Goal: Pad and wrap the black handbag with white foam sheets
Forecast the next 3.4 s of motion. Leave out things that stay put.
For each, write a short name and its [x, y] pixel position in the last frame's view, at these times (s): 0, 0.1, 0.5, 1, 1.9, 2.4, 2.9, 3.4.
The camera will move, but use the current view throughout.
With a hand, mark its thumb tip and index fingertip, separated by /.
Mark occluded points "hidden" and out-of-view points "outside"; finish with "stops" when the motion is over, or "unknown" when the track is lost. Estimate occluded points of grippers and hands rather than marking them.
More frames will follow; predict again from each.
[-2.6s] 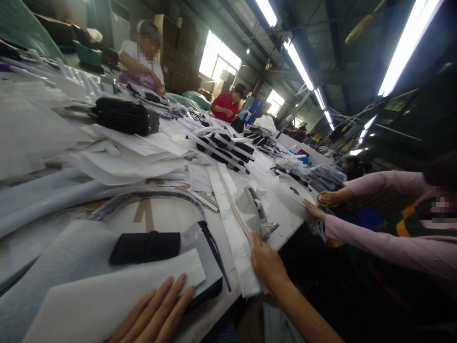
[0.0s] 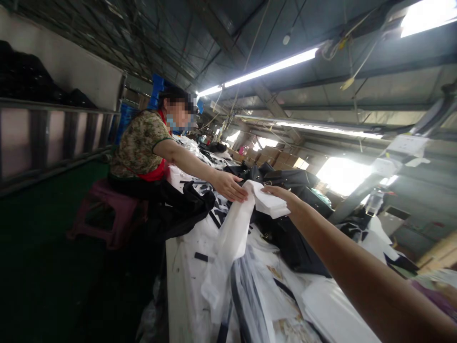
bunch of white wrapping strips: hidden [242, 207] [238, 187] hidden hidden hidden hidden hidden

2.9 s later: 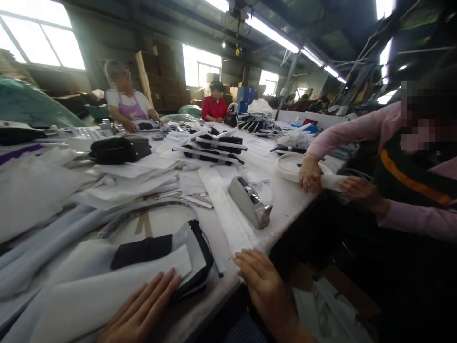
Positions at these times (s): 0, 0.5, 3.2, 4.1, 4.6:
black handbag padded with white foam sheets: [136, 278] [130, 283] [135, 281] [134, 282] [127, 284]
translucent white wrapping strip: hidden hidden [178, 191] [180, 218] [167, 263]
left hand: [149, 314]/[176, 281] [145, 312]/[176, 280] [166, 310]/[181, 286] [159, 316]/[181, 286] [157, 311]/[177, 289]
right hand: [246, 269]/[232, 260] [234, 256]/[234, 256] [174, 212]/[176, 211] [177, 207]/[182, 205] [181, 295]/[162, 295]

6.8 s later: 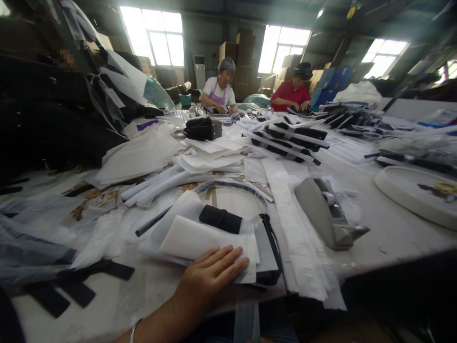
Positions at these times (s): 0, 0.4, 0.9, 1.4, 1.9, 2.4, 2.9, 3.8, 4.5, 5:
translucent white wrapping strip: hidden hidden [234, 268] [246, 253] [239, 298] [242, 310] [247, 318] [248, 316] [247, 310] [255, 264]
left hand: [230, 273]/[247, 261] [234, 277]/[248, 263] [240, 286]/[244, 270] [233, 280]/[241, 272] [230, 275]/[246, 266] [231, 278]/[246, 264] [233, 282]/[248, 268] [231, 282]/[250, 270] [234, 285]/[250, 272] [232, 278]/[242, 271]

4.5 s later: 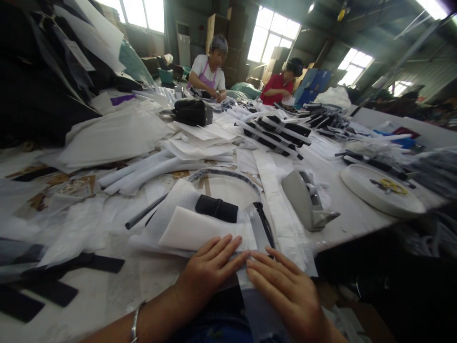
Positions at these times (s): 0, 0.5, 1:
translucent white wrapping strip: [251, 286] [252, 247] [248, 233]
right hand: [264, 284]/[249, 274] [261, 244]/[243, 242] [244, 235]/[250, 241]

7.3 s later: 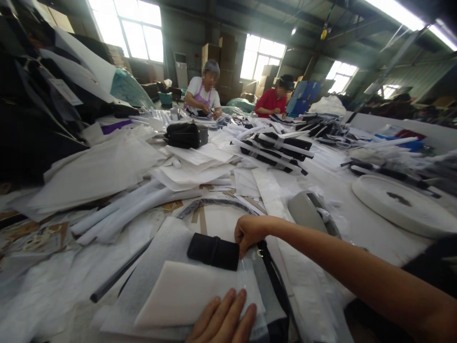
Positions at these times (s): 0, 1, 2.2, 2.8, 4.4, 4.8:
black handbag padded with white foam sheets: [200, 284] [205, 287] [212, 266] [213, 265] [215, 257] [216, 258]
translucent white wrapping strip: [250, 281] [250, 279] [258, 254] stops
left hand: [242, 331]/[254, 306] [162, 314]/[196, 298] [173, 310]/[195, 284] [167, 316]/[189, 288] [165, 302]/[187, 282] [174, 311]/[186, 283]
right hand: [241, 259]/[241, 249] [271, 318]/[251, 305] [222, 305]/[202, 299] [223, 309]/[202, 296] unknown

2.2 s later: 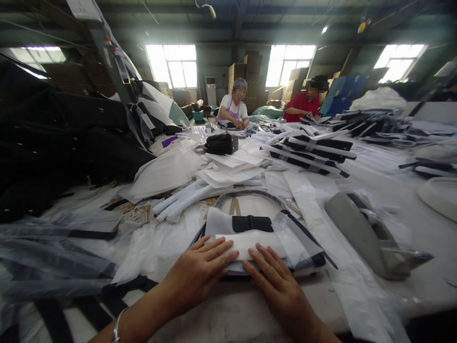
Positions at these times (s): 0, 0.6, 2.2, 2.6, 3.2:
left hand: [223, 269]/[239, 254] [221, 270]/[235, 256] [215, 266]/[232, 253] [223, 272]/[232, 252] [222, 270]/[229, 248]

